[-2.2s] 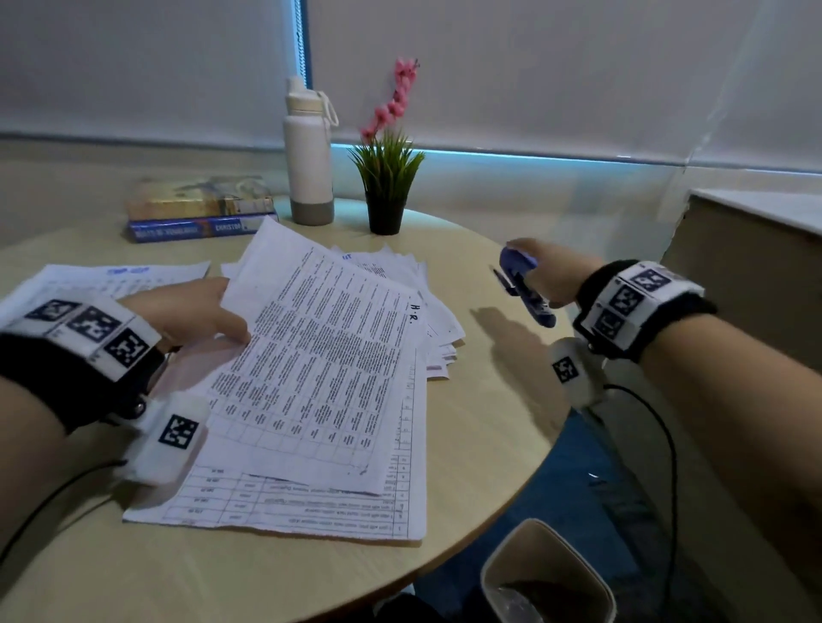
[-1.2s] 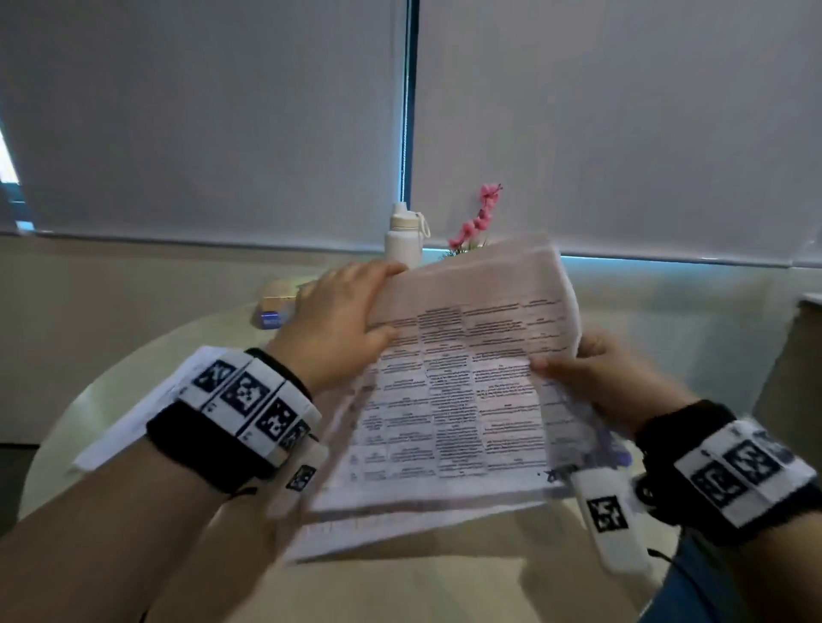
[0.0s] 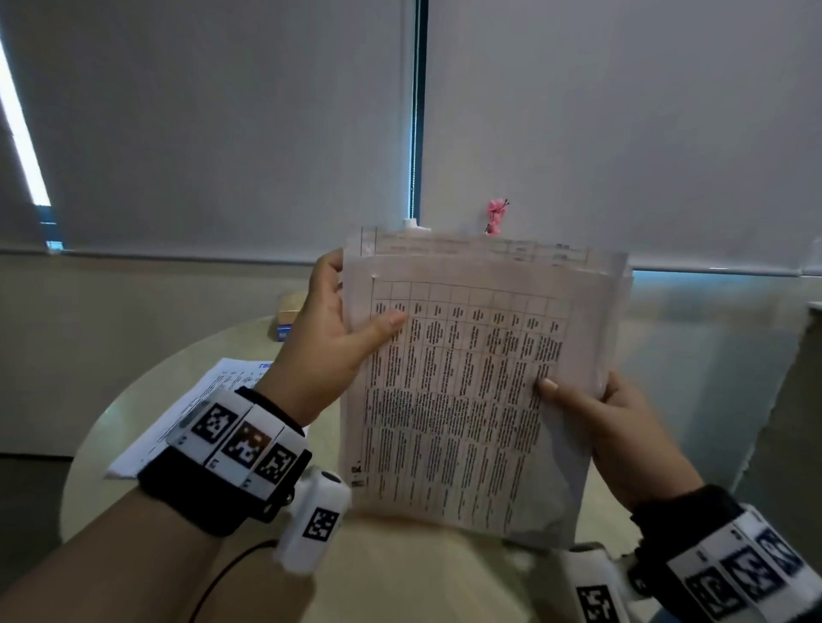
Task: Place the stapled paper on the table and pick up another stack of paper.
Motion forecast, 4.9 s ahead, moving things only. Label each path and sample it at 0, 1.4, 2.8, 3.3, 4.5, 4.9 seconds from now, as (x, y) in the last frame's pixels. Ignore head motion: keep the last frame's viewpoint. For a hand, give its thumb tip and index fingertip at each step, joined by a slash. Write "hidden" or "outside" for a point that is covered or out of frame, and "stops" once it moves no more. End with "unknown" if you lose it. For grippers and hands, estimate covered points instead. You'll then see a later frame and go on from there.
blue stapler: (616, 444) (616, 444) (616, 444) (616, 444) (549, 281) (464, 304)
paper stack marked H.R.: (473, 392) (480, 418) (478, 419) (478, 437) (465, 494) (472, 516)
left hand: (400, 316)/(366, 260) (384, 310)/(414, 311) (394, 282)/(395, 257) (401, 291)/(417, 293) (421, 363)/(434, 370) (439, 362)/(449, 376)
right hand: (550, 392)/(534, 359) (551, 388)/(531, 355) (576, 301)/(582, 270) (567, 288)/(566, 275) (525, 269)/(525, 262) (449, 282)/(452, 282)

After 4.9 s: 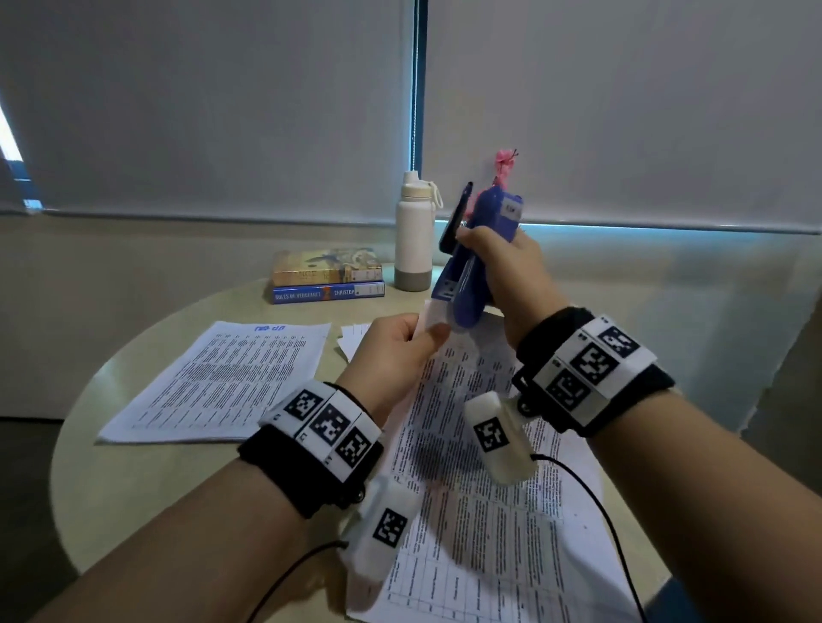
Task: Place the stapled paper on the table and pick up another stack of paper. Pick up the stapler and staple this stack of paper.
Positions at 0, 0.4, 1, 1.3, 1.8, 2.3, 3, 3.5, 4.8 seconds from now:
blue stapler: (478, 254) (460, 266) (453, 271) (451, 273) (614, 319) (609, 392) (617, 395) (628, 398) (628, 398)
paper stack marked H.R.: (482, 482) (486, 505) (491, 513) (499, 516) (420, 443) (396, 441) (509, 332) hidden (224, 372)
left hand: (446, 321)/(457, 337) (453, 324)/(452, 333) (456, 375)/(464, 348) (458, 376)/(469, 352) (369, 347)/(379, 320) (352, 346)/(365, 326) (415, 372)/(422, 345) unknown
right hand: (459, 232)/(462, 232) (428, 231)/(436, 250) (426, 228)/(435, 253) (417, 225)/(428, 256) (594, 311)/(603, 309) (603, 382)/(628, 391) (561, 368)/(558, 357) unknown

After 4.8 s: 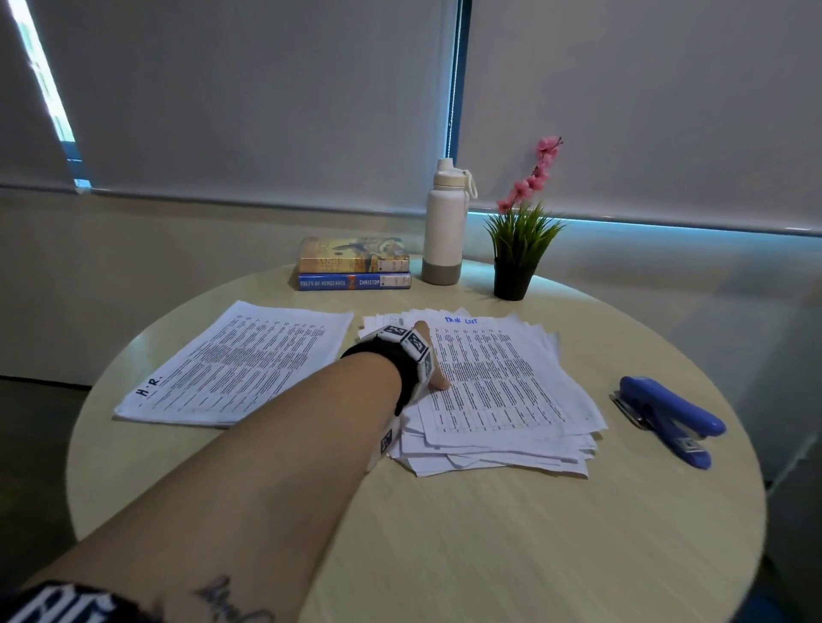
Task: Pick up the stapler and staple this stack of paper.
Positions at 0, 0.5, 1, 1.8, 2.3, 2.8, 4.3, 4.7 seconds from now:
blue stapler: (668, 417) (668, 417) (668, 417) (668, 417) (668, 417) (668, 400) (511, 270) (504, 299)
paper stack marked TASK LIST: hidden hidden hidden (534, 357) (473, 428) (461, 431) (506, 438) (504, 445)

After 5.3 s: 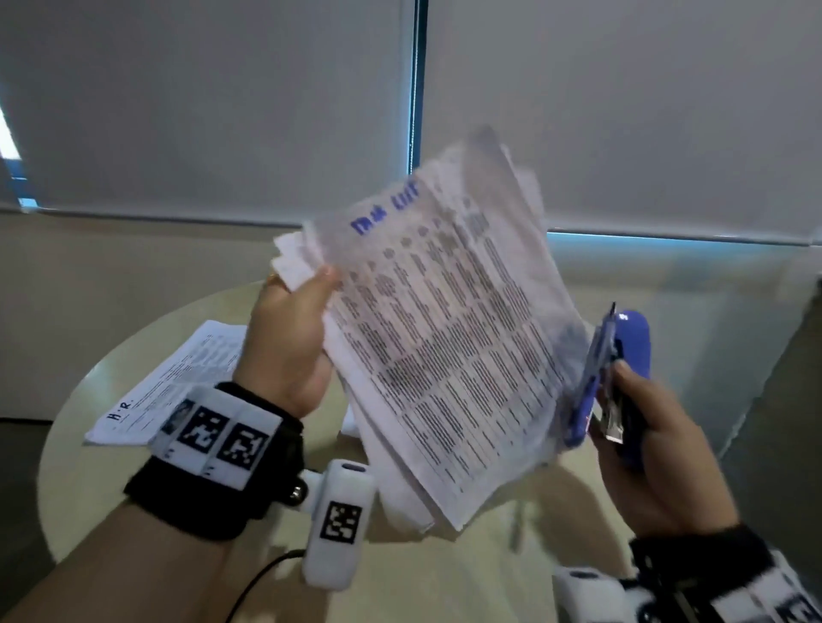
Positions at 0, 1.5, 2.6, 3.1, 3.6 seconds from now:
blue stapler: (620, 376) (572, 358) (552, 336) (547, 328) (537, 333)
paper stack marked TASK LIST: (443, 334) (437, 472) (434, 460) (445, 463) (447, 468)
left hand: (333, 270)/(345, 245) (486, 364)/(484, 352) (480, 346)/(473, 334) (490, 358)/(480, 344) (486, 366)/(471, 354)
right hand: (608, 367)/(590, 368) (555, 384)/(537, 336) (523, 360)/(524, 314) (517, 344)/(525, 309) (503, 344)/(523, 322)

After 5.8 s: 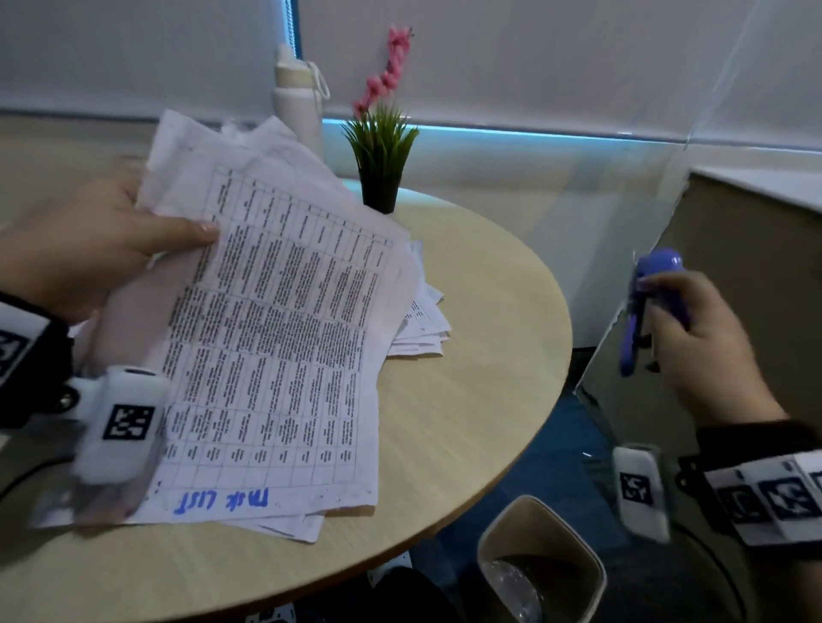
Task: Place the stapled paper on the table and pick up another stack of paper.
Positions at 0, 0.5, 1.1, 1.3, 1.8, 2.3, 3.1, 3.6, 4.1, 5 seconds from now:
blue stapler: (652, 306) (508, 297) (504, 289) (502, 285) (494, 265) stops
paper stack marked TASK LIST: (263, 331) (284, 354) (312, 246) (410, 119) (314, 193) (337, 253) (314, 254) (313, 248) (328, 241) (350, 360)
left hand: (219, 236)/(219, 194) (222, 252)/(230, 233) (211, 152)/(185, 79) (271, 197)/(245, 168) (182, 141)/(191, 112) (215, 115)/(187, 64) (166, 17)/outside (172, 33)/outside (198, 98)/(220, 80) (276, 275)/(295, 273)
right hand: (654, 305)/(632, 286) (498, 284)/(498, 281) (403, 202)/(395, 199) (465, 192)/(458, 200) (521, 202)/(495, 187) (434, 188)/(413, 173) (454, 62)/(452, 21) (459, 55)/(467, 3) (420, 187)/(402, 166) (450, 249)/(459, 257)

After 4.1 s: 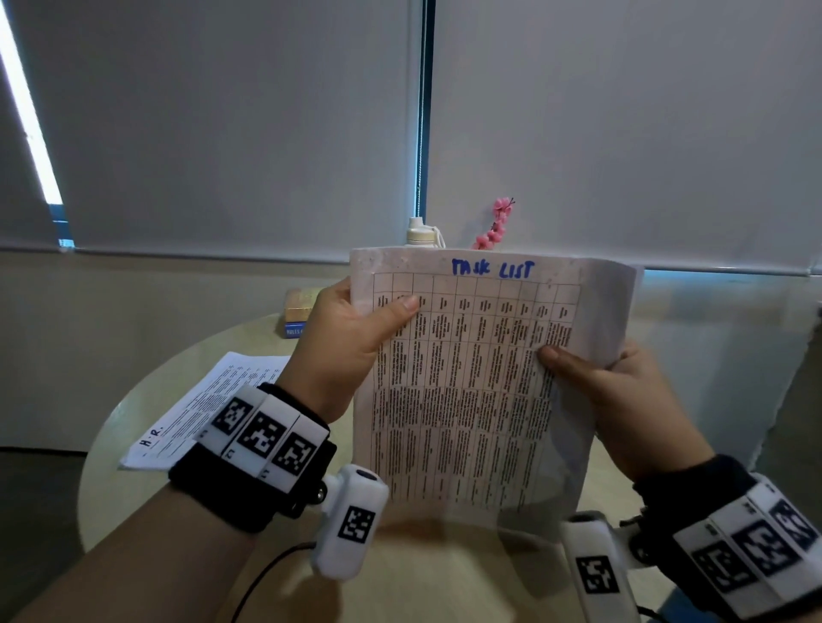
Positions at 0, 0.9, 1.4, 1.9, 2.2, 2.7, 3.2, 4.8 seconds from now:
blue stapler: (621, 433) (621, 433) (592, 402) (394, 304) (371, 327) (374, 332) (510, 306) (631, 441)
paper stack marked TASK LIST: (478, 392) (466, 482) (468, 478) (481, 499) (474, 510) (475, 512) (464, 485) hidden
left hand: (408, 301)/(419, 288) (411, 399)/(424, 397) (403, 409)/(418, 401) (410, 405)/(419, 395) (418, 406)/(422, 393) (420, 407)/(428, 396) (411, 405)/(421, 396) unknown
right hand: (550, 358)/(532, 337) (558, 386)/(567, 394) (599, 403)/(609, 392) (396, 268)/(405, 270) (371, 293)/(382, 301) (366, 300)/(378, 312) (509, 273)/(514, 290) unknown

